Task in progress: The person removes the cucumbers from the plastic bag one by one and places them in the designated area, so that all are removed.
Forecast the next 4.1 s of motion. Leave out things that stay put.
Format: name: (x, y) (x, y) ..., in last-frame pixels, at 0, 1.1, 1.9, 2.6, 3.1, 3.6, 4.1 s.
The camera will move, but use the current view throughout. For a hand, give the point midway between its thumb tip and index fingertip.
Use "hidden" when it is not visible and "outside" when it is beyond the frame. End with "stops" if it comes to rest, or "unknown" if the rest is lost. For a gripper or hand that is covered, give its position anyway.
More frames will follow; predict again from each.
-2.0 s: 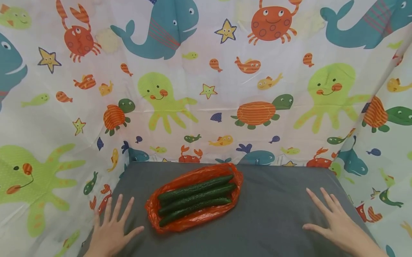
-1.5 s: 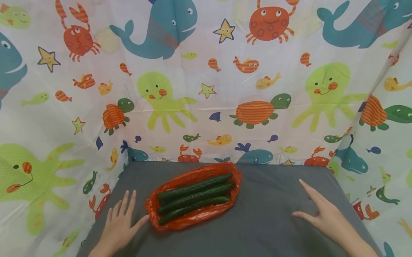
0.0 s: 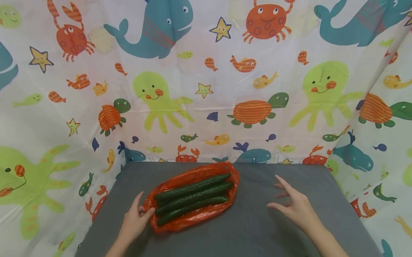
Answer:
right hand: (271, 189) (253, 187) (243, 188) (234, 187) (226, 184) (220, 181) (212, 179)

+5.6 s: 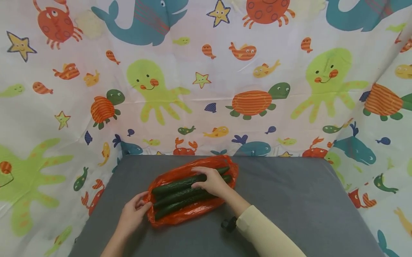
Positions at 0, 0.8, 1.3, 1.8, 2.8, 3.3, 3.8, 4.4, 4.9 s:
slender green cucumber: (191, 181) (192, 180) (192, 180) (190, 181) (196, 172) (204, 170) (214, 167) (228, 166) (238, 165)
right hand: (193, 176) (187, 181) (186, 181) (185, 180) (192, 172) (200, 169) (211, 166) (224, 166) (233, 165)

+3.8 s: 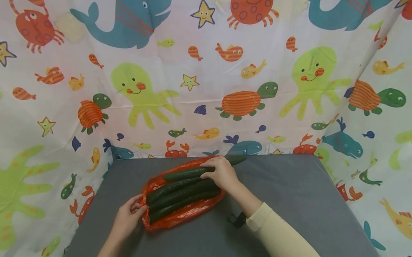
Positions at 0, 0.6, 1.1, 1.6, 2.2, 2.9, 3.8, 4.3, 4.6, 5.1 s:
slender green cucumber: (206, 170) (220, 168) (229, 166) (238, 165) (246, 164) (257, 159) (266, 158) (267, 162) (268, 164) (267, 168)
right hand: (202, 170) (216, 169) (225, 167) (232, 165) (242, 164) (253, 159) (262, 158) (262, 162) (262, 164) (262, 167)

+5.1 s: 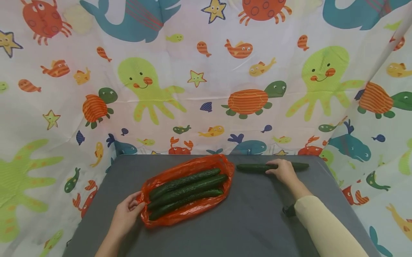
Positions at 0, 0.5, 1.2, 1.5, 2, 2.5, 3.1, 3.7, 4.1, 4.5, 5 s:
right hand: (267, 167) (267, 168) (266, 161) (264, 157) (253, 156) (239, 158) (225, 166) (220, 164) (211, 167) (201, 176) (193, 187)

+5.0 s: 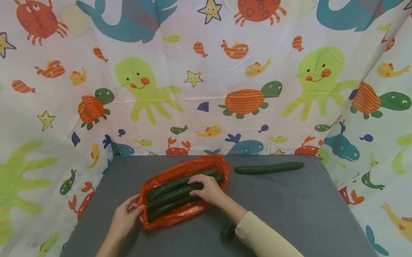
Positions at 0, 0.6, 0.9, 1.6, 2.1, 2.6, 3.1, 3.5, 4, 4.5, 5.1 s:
thick green cucumber: (186, 190) (186, 191) (186, 190) (185, 189) (184, 186) (178, 183) (176, 177) (185, 171) (199, 166) (216, 160) (240, 156)
right hand: (191, 187) (188, 190) (188, 189) (187, 187) (188, 184) (182, 181) (181, 176) (189, 170) (201, 165) (218, 159) (241, 156)

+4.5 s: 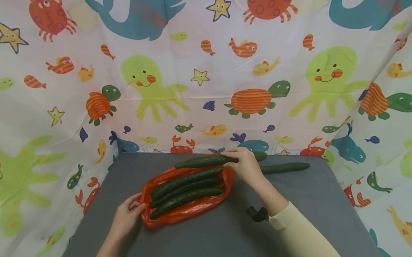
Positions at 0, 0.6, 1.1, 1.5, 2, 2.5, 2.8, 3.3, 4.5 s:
thick green cucumber: (221, 159) (245, 156) (258, 158) (264, 162) (271, 165) (281, 169) (283, 171) (280, 175) (279, 176)
right hand: (224, 158) (246, 156) (259, 158) (264, 160) (272, 165) (282, 168) (282, 171) stops

